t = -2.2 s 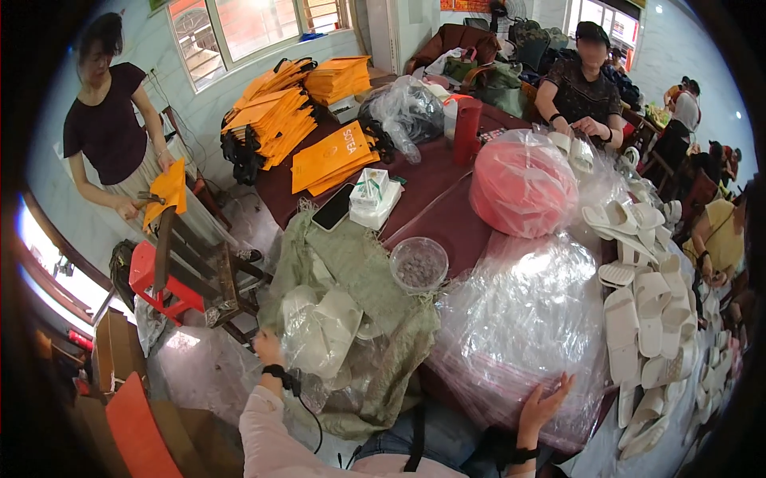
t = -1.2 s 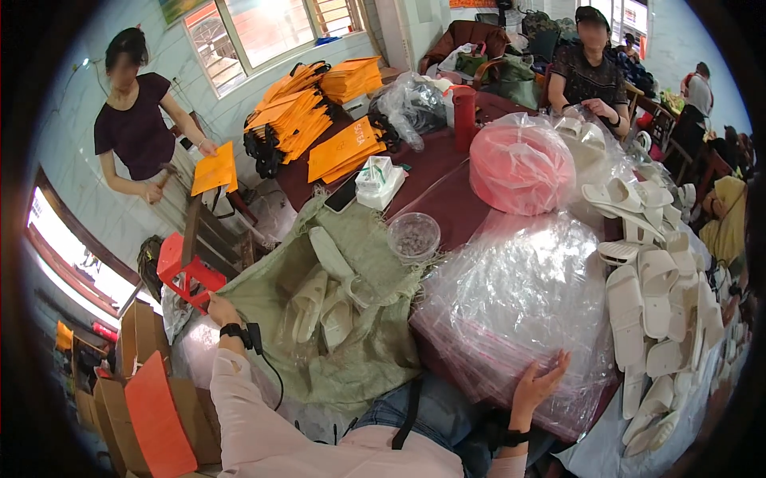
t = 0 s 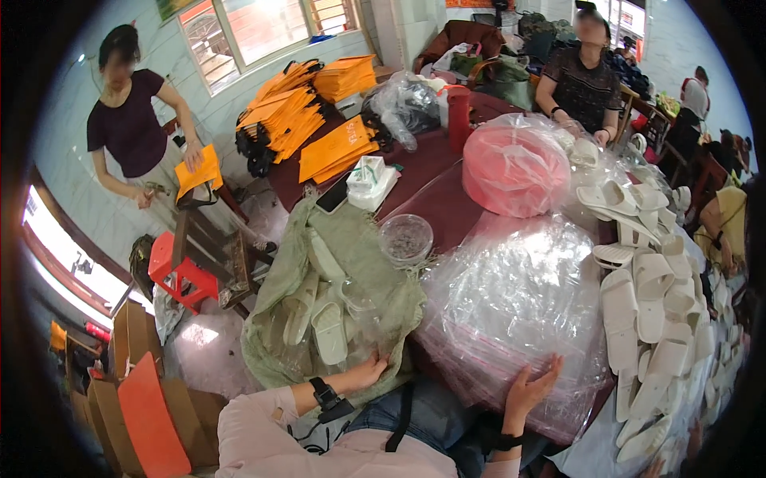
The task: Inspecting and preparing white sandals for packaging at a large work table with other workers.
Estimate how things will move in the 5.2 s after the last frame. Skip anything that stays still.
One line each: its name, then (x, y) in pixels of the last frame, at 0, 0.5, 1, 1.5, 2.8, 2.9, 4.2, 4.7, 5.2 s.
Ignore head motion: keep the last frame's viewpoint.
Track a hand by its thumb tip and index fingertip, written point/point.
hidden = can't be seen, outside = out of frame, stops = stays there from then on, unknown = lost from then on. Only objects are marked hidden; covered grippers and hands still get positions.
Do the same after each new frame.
green woven sack: (333, 305) (425, 308) stops
pair of white slide sandals: (662, 368) (662, 368) (662, 368) (662, 368) (662, 368) (662, 368) (662, 368) (662, 368) (647, 395)
left hand: (383, 357)/(377, 350) (461, 353)/(468, 334) (506, 356)/(518, 336) (505, 360)/(518, 338) (504, 352)/(514, 331) stops
right hand: (530, 369)/(559, 358) (519, 368)/(552, 360) (516, 365)/(546, 358) (516, 365)/(546, 358) (517, 360)/(545, 352) (517, 360)/(545, 352) (514, 359)/(542, 349) (585, 383)/(596, 374) (651, 393)/(658, 405)

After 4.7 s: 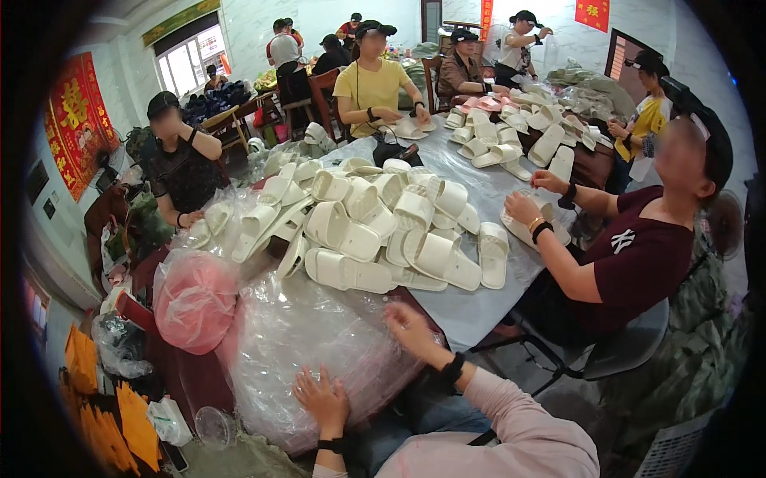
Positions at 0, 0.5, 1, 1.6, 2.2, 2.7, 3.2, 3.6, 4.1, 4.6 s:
pair of white slide sandals: (440, 258) (433, 257) (436, 228) (429, 201) (342, 353) (351, 362) (364, 353) (364, 353) (362, 356) (380, 394)
left hand: (337, 383)/(322, 369) (336, 383)/(320, 368) (333, 386)/(318, 371) (338, 381)/(322, 365) (342, 375)/(322, 359) (318, 383)/(307, 360) (316, 383)/(305, 369) (321, 386)/(308, 368) (317, 384)/(305, 369) (301, 369)/(300, 360)
right hand: (389, 321)/(386, 308) (441, 243)/(460, 233) (440, 221)/(462, 207) (436, 192)/(433, 186) (357, 345)/(346, 334) (376, 345)/(362, 338) (376, 347)/(366, 348) (384, 353)/(377, 351) (365, 356)/(360, 347) (393, 394)/(374, 388)

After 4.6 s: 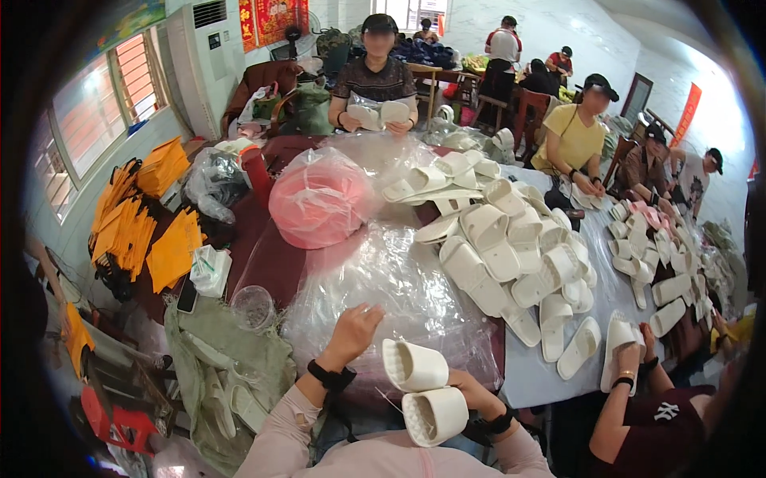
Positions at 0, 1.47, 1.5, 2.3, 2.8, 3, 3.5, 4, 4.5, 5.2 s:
pair of white slide sandals: (425, 391) (395, 337) (394, 337) (389, 308) (390, 306) stops
left hand: (376, 323)/(381, 314) (361, 343)/(361, 324) (358, 342)/(364, 326) (365, 346)/(368, 331) (371, 353)/(373, 335) (373, 354)/(375, 335) (373, 352)/(378, 336) (369, 349)/(371, 344) stops
right hand: (433, 397)/(424, 382) (403, 339)/(409, 328) (401, 337)/(407, 326) (402, 360)/(397, 341) (402, 353)/(410, 334) (409, 354)/(410, 348) (412, 352)/(415, 342) (399, 363)/(394, 349) (384, 373)/(379, 357) (374, 371)/(372, 353)

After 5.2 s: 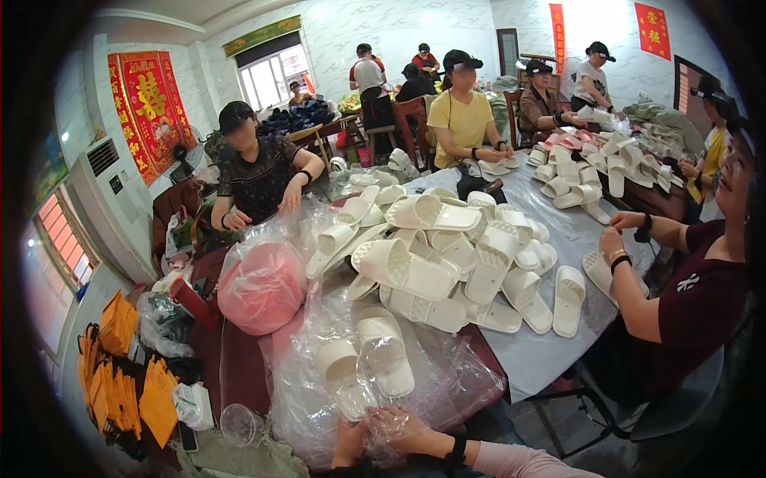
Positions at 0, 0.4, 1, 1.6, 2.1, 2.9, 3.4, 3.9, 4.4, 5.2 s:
pair of white slide sandals: (365, 364) (364, 364) (368, 362) (366, 361) (368, 364) (360, 366) (353, 368) (349, 369) (348, 374) (339, 383)
clear plastic bag: (361, 370) (361, 370) (365, 367) (365, 367) (365, 368) (358, 371) (355, 372) (350, 372) (348, 377) (343, 384)
left hand: (367, 419)/(367, 407) (364, 418)/(363, 406) (369, 416)/(367, 408) (371, 417)/(366, 406) (368, 420)/(373, 414) (358, 412)/(382, 413) (358, 419)/(378, 414) (375, 402)/(389, 397) (375, 410)/(388, 411) (375, 411)/(394, 413)
right hand: (380, 433)/(368, 418) (382, 430)/(368, 411) (397, 427)/(380, 410) (432, 409)/(438, 393) (422, 407)/(422, 398) (378, 432)/(377, 415) (373, 446)/(374, 422) (394, 440)/(383, 425) (392, 449)/(400, 412) (401, 436)/(406, 434)

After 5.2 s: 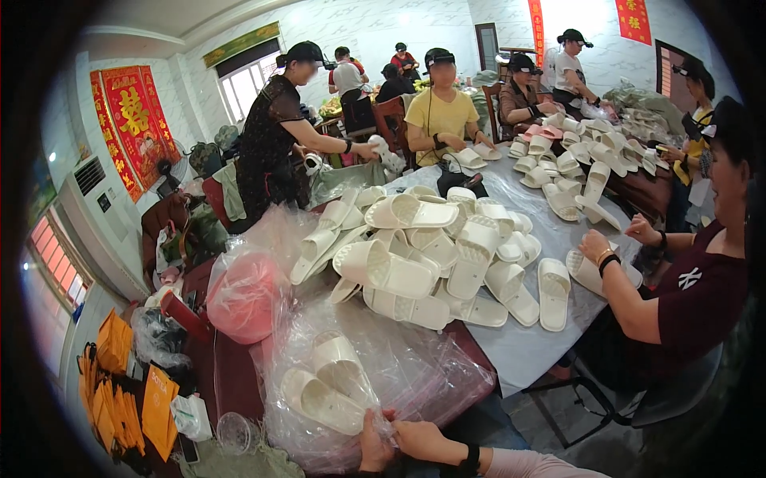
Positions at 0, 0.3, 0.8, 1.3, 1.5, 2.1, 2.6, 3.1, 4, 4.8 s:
left hand: (368, 412)/(387, 413) (368, 412)/(392, 412) (381, 418)/(390, 416) (377, 418)/(380, 422) (378, 415)/(381, 423) (376, 410)/(395, 408) (378, 409)/(397, 404) (382, 412)/(400, 404) (377, 417)/(395, 423) (375, 411)/(405, 411)
right hand: (396, 436)/(401, 434) (388, 436)/(383, 434) (395, 439)/(395, 449) (394, 461)/(406, 471) (398, 470)/(402, 470) (404, 437)/(384, 427) (403, 424)/(395, 410) (391, 428)/(399, 423) (388, 426)/(406, 441) (387, 445)/(396, 429)

